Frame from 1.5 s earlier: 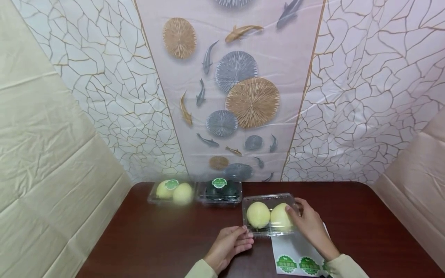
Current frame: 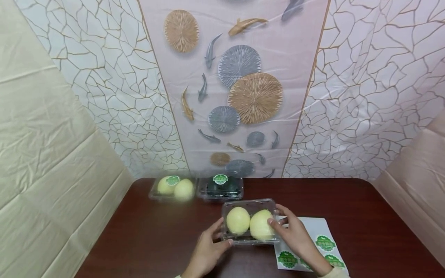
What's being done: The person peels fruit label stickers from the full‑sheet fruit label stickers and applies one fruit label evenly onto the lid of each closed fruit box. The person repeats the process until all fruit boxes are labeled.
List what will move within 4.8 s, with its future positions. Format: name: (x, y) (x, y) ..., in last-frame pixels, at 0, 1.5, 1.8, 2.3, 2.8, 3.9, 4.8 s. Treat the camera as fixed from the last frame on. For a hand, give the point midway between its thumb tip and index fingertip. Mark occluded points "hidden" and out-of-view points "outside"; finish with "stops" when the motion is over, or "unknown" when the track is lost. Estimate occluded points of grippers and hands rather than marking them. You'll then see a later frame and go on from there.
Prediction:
clear plastic box with two yellow pears: (250, 222) (241, 225) stops
left hand: (233, 228) (235, 225) (242, 226) (244, 227) (245, 228) (246, 227) (244, 221)
right hand: (276, 210) (267, 228) (263, 229) (262, 228) (261, 228) (279, 231) (329, 247)

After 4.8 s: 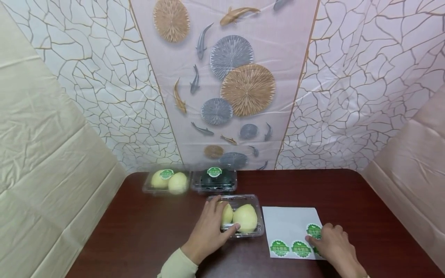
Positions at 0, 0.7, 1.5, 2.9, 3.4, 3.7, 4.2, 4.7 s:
round green fruit label sticker: (314, 231) (312, 225) (305, 221) (295, 217) stops
left hand: (237, 213) (249, 213) (291, 224) (296, 222) (295, 220) (294, 220) (293, 218) (291, 217)
right hand: (319, 235) (324, 221) (313, 224) (298, 219) (299, 219) (300, 221) (307, 223) (308, 224)

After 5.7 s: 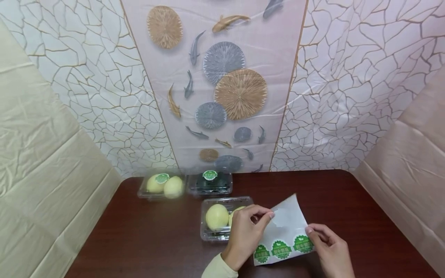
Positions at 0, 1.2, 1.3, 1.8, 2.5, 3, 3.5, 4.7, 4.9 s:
round green fruit label sticker: (275, 210) (254, 214) (251, 214) (245, 220) (244, 223) (243, 225) (239, 226) (237, 226) (236, 225)
left hand: (277, 212) (253, 217) (252, 220) (249, 226) (245, 233) (237, 219) (234, 220) stops
right hand: (309, 225) (308, 229) (299, 226) unknown

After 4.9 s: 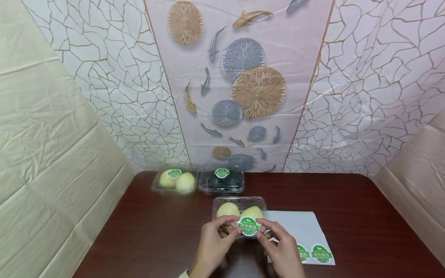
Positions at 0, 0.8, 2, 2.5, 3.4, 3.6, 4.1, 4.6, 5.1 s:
round green fruit label sticker: (248, 225) (243, 218) (241, 212) stops
left hand: (245, 223) (242, 217) (240, 212) (240, 211) (237, 198) (237, 197) (231, 196) (248, 222) (250, 222)
right hand: (259, 225) (254, 217) (251, 211) (253, 210) (253, 201) (253, 201) (258, 200) (247, 216) (245, 210)

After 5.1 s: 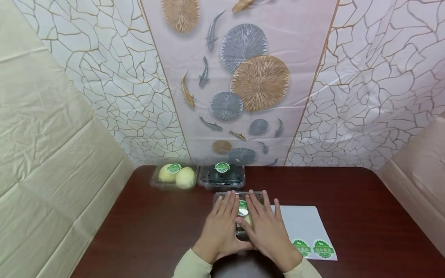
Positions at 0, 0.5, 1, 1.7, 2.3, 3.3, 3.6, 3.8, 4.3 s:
clear plastic box with two yellow pears: (241, 213) (241, 212) (241, 214) (246, 214) (258, 211) (273, 207) (274, 203) (275, 199) (273, 191)
round green fruit label sticker: (243, 208) (243, 208) (242, 208) (246, 208) (258, 205) (273, 201) (274, 197) (273, 193) (273, 185)
left hand: (250, 219) (240, 208) (225, 215) (230, 220) (241, 216) (255, 210) (257, 206) (257, 204) (258, 201)
right hand: (246, 206) (256, 201) (270, 215) (271, 216) (282, 214) (298, 211) (299, 207) (299, 203) (298, 195)

